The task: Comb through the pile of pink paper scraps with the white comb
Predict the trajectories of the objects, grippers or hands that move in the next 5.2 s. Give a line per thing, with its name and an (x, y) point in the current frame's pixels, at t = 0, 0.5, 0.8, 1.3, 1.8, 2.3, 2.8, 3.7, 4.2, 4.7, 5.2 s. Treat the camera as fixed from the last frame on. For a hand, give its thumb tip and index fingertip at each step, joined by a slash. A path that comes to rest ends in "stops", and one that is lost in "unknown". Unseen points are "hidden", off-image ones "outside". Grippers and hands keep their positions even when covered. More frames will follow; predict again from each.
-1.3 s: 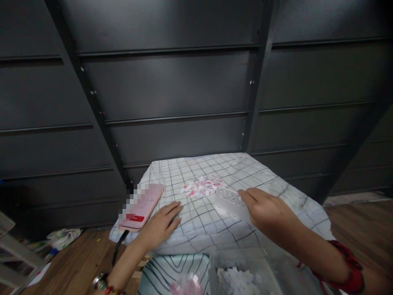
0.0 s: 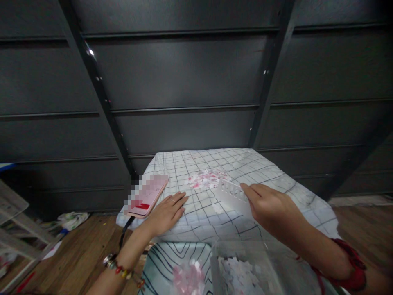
white plastic comb: (233, 197) (224, 192) (240, 201) (246, 185) (249, 200) (242, 178) (232, 179) (232, 182) (234, 184) (236, 187) (235, 192)
left hand: (184, 210)/(188, 199) (184, 210)/(188, 199) (200, 208)/(205, 197) (207, 214)/(212, 202) (207, 213)/(212, 201) (207, 213)/(212, 202) (207, 213)/(212, 202) (207, 213)/(212, 202) (207, 214)/(212, 202) (207, 213)/(212, 201) (206, 213)/(207, 198)
right hand: (257, 195)/(243, 190) (250, 184)/(234, 185) (258, 187)/(244, 190) (266, 178)/(253, 178) (266, 187)/(253, 189) (260, 172)/(248, 168) (250, 172)/(236, 172) (251, 176)/(236, 175) (253, 178)/(240, 176) (252, 179)/(240, 178) (253, 184)/(239, 183)

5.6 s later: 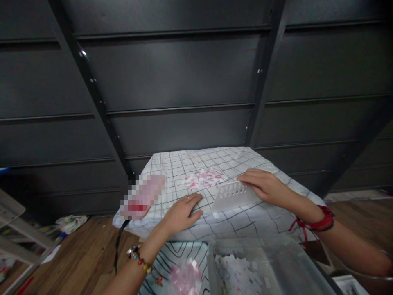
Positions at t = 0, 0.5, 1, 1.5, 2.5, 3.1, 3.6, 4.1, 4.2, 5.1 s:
white plastic comb: (235, 195) (235, 173) (224, 164) (218, 170) (220, 169) (222, 167) (221, 168) (214, 167) (208, 166) (196, 169)
left hand: (202, 212)/(203, 197) (201, 212)/(204, 199) (197, 205)/(204, 197) (183, 175)/(186, 171) (184, 181)/(189, 178) (184, 182)/(190, 178) (185, 183)/(191, 181) (178, 182)/(186, 177) (178, 182)/(185, 177) (176, 183)/(182, 178)
right hand: (247, 181)/(236, 184) (251, 166)/(242, 164) (239, 157)/(233, 155) (232, 162)/(229, 159) (235, 162)/(231, 160) (237, 161)/(234, 159) (235, 164)/(229, 161) (228, 160)/(219, 160) (222, 158)/(213, 158) (205, 159)/(198, 159)

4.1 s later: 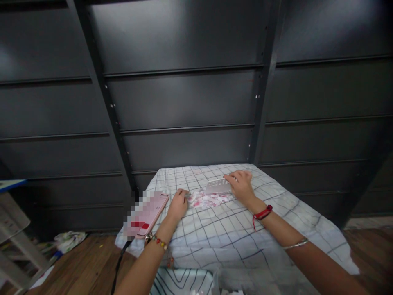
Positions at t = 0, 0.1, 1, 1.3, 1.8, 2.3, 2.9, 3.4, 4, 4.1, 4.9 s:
white plastic comb: (219, 186) (213, 184) (201, 187) (202, 182) (201, 184) (200, 186) (200, 187) (201, 187) (202, 188) (202, 185) (198, 184)
right hand: (232, 180)/(223, 178) (226, 177)/(217, 177) (210, 177)/(203, 177) (210, 176)/(203, 175) (209, 176)/(203, 176) (209, 178)/(202, 178) (209, 179)/(202, 178) (210, 178)/(204, 178) (211, 178)/(205, 178) (211, 177)/(205, 177) (205, 176)/(201, 177)

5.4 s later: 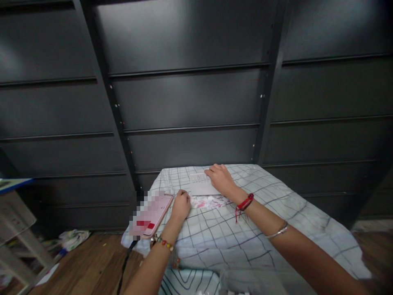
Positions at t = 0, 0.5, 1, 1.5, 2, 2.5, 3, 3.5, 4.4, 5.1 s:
white plastic comb: (204, 184) (204, 183) (204, 182) (207, 183) (206, 180) (201, 182) (202, 185) (194, 189) (191, 193) (191, 199)
pile of pink and white paper scraps: (210, 202) (210, 201) (210, 200) (211, 201) (212, 199) (209, 201) (206, 202) (201, 205) (197, 207) (198, 207)
left hand: (185, 200)/(191, 200) (185, 199)/(190, 200) (184, 201)/(190, 196) (184, 200)/(190, 195) (184, 201)/(190, 197) (182, 201)/(188, 196) (179, 208)/(186, 201) (173, 223)/(182, 214) (171, 222)/(176, 205) (170, 220)/(175, 205)
right hand: (210, 176)/(206, 176) (211, 175)/(207, 175) (212, 174)/(209, 174) (213, 173)/(209, 175) (212, 172)/(209, 173) (207, 173)/(204, 175) (208, 176)/(203, 176) (200, 178)/(198, 181) (199, 182)/(195, 185) (200, 188)/(197, 192)

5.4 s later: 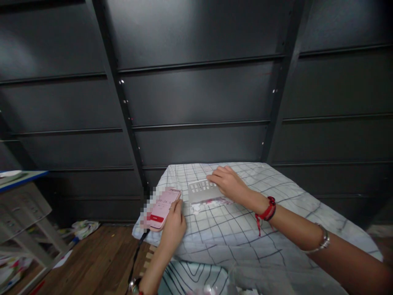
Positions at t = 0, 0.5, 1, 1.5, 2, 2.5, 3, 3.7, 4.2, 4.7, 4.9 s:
white plastic comb: (204, 191) (211, 194) (214, 194) (217, 198) (218, 197) (218, 194) (218, 195) (214, 194) (218, 194) (228, 198) (230, 196)
pile of pink and white paper scraps: (209, 203) (211, 205) (213, 204) (200, 202) (199, 201) (200, 202) (199, 203) (213, 203) (213, 202) (210, 196) (210, 197)
left hand: (179, 215)/(184, 199) (180, 215)/(184, 200) (180, 216)/(185, 201) (181, 216)/(187, 202) (188, 219)/(198, 208) (188, 219)/(197, 213) (189, 218)/(197, 213) (189, 217)/(195, 212) (186, 216)/(191, 204) (187, 216)/(192, 207) (187, 216)/(192, 208)
right hand: (215, 180)/(208, 182) (222, 182)/(214, 183) (226, 183)/(217, 184) (226, 187)/(219, 187) (228, 186)/(219, 187) (230, 183)/(221, 185) (231, 184)/(221, 184) (226, 184)/(218, 185) (232, 185)/(223, 185) (242, 189)/(231, 189) (244, 187)/(234, 188)

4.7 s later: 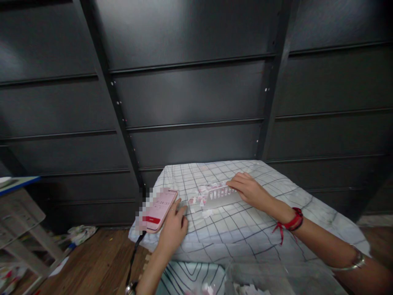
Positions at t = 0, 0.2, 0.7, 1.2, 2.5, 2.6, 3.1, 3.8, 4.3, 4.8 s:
white plastic comb: (222, 197) (225, 195) (209, 199) (218, 197) (229, 196) (235, 198) (226, 203) (249, 214) (242, 193) (217, 193)
pile of pink and white paper scraps: (204, 196) (204, 197) (207, 196) (206, 194) (211, 194) (212, 194) (214, 194) (223, 193) (223, 193) (215, 200)
left hand: (183, 217)/(188, 207) (183, 217)/(188, 208) (184, 217)/(190, 208) (184, 218)/(190, 206) (189, 220)/(193, 203) (189, 220)/(193, 203) (189, 219)/(193, 203) (190, 219)/(194, 204) (198, 202)/(199, 187) (196, 206)/(191, 189)
right hand: (236, 187)/(225, 187) (238, 186)/(228, 187) (220, 187)/(212, 189) (231, 187)/(222, 188) (242, 188)/(234, 188) (247, 187)/(238, 187) (240, 192)/(230, 192) (255, 192)/(248, 197) (256, 182)/(245, 182) (229, 183)/(222, 184)

